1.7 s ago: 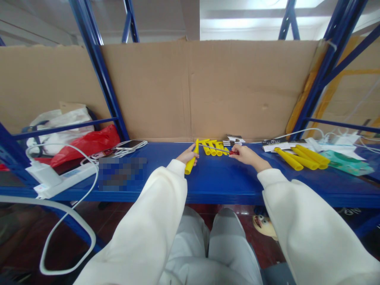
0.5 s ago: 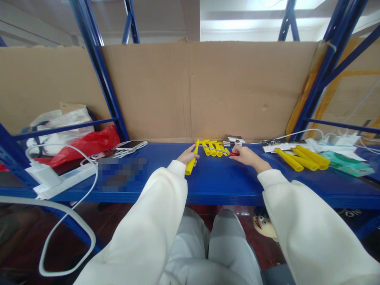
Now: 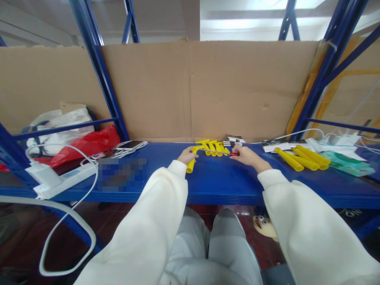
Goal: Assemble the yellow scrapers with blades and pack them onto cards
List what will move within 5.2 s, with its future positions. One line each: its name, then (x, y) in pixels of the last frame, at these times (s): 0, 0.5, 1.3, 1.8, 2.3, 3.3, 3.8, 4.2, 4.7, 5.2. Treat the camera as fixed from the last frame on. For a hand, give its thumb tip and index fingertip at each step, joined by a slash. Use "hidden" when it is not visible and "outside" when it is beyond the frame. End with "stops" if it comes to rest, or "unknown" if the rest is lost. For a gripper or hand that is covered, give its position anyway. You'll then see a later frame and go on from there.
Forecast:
black and white packaging card: (235, 139) (235, 139) (235, 139) (235, 139) (235, 139) (235, 139) (234, 137) (237, 131) (221, 128) (221, 137)
left hand: (198, 156)/(194, 146) (200, 157)/(193, 146) (198, 155)/(195, 148) (198, 154)/(198, 149) (198, 153)/(195, 146) (196, 155)/(199, 147) (198, 155)/(202, 148) (201, 152)/(204, 148) (193, 144)/(195, 143) (199, 156)/(194, 151)

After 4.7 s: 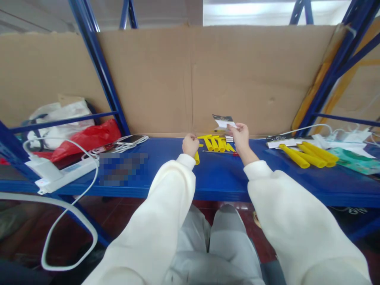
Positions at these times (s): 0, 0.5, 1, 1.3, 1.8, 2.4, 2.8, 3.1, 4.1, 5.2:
yellow scraper: (197, 153) (197, 152) (193, 148) (191, 142) (190, 140) (191, 138) (192, 138) (192, 139) (193, 141) (216, 151)
black and white packaging card: (224, 122) (224, 131) (221, 127) (216, 132) (212, 137) (210, 143) (209, 143) (207, 147) (209, 141) (209, 140)
left hand: (195, 139)/(197, 138) (201, 151)/(195, 146) (197, 147)/(196, 147) (189, 134)/(192, 137) (186, 134)/(192, 136) (193, 134)/(194, 135) (194, 133)/(195, 136) (195, 133)/(195, 137) (194, 137)/(195, 137) (201, 135)/(202, 138)
right hand: (228, 125)/(235, 123) (227, 134)/(232, 132) (223, 134)/(228, 135) (221, 131)/(226, 137) (218, 133)/(224, 139) (215, 138)/(222, 143) (215, 140)/(221, 144) (212, 141)/(219, 146) (213, 138)/(220, 143) (215, 139)/(220, 140)

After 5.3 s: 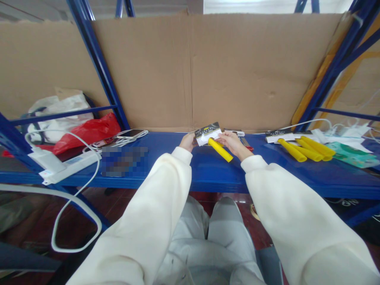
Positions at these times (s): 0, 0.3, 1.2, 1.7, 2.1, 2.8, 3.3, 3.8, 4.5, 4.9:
yellow scraper: (216, 146) (217, 147) (220, 148) (216, 148) (218, 149) (222, 148) (284, 128) (300, 142) (299, 144) (295, 149)
black and white packaging card: (208, 134) (208, 134) (208, 135) (205, 137) (204, 138) (207, 133) (272, 112) (291, 135) (289, 135) (290, 138)
left hand: (202, 130)/(201, 130) (200, 134)/(198, 128) (205, 137)/(203, 134) (200, 136)/(198, 134) (198, 138)/(197, 132) (199, 130)/(197, 128) (198, 134)/(198, 133) (199, 136)/(199, 134) (201, 137)/(201, 135) (202, 144)/(205, 140)
right hand: (215, 134)/(219, 135) (215, 134)/(218, 135) (214, 137)/(217, 134) (210, 140)/(216, 137) (210, 148)/(208, 141) (213, 144)/(207, 138) (273, 126)/(270, 119) (292, 142)/(290, 138) (287, 139)/(283, 141) (255, 127)/(252, 126)

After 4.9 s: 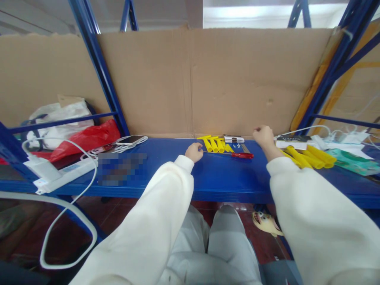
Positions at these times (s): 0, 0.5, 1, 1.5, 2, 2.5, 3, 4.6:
red-handled screwdriver: (231, 154) (231, 154) (232, 154) (236, 156) (241, 155) stops
yellow scraper: (207, 143) (207, 144) (199, 143) (196, 145) (196, 148) (196, 149) (195, 151) (196, 155)
left hand: (202, 150)/(205, 147) (210, 153)/(212, 151) (201, 147)/(201, 147) (191, 148)/(190, 147) (190, 154)/(188, 147) (192, 154)/(195, 147) (197, 154)/(202, 147) (200, 155)/(199, 153)
right hand: (255, 133)/(252, 132) (240, 146)/(237, 147) (232, 153)/(231, 154) (239, 155)/(236, 155) (245, 154)/(240, 154) (241, 153)/(238, 154) (246, 148)/(243, 147) (246, 147)/(248, 148)

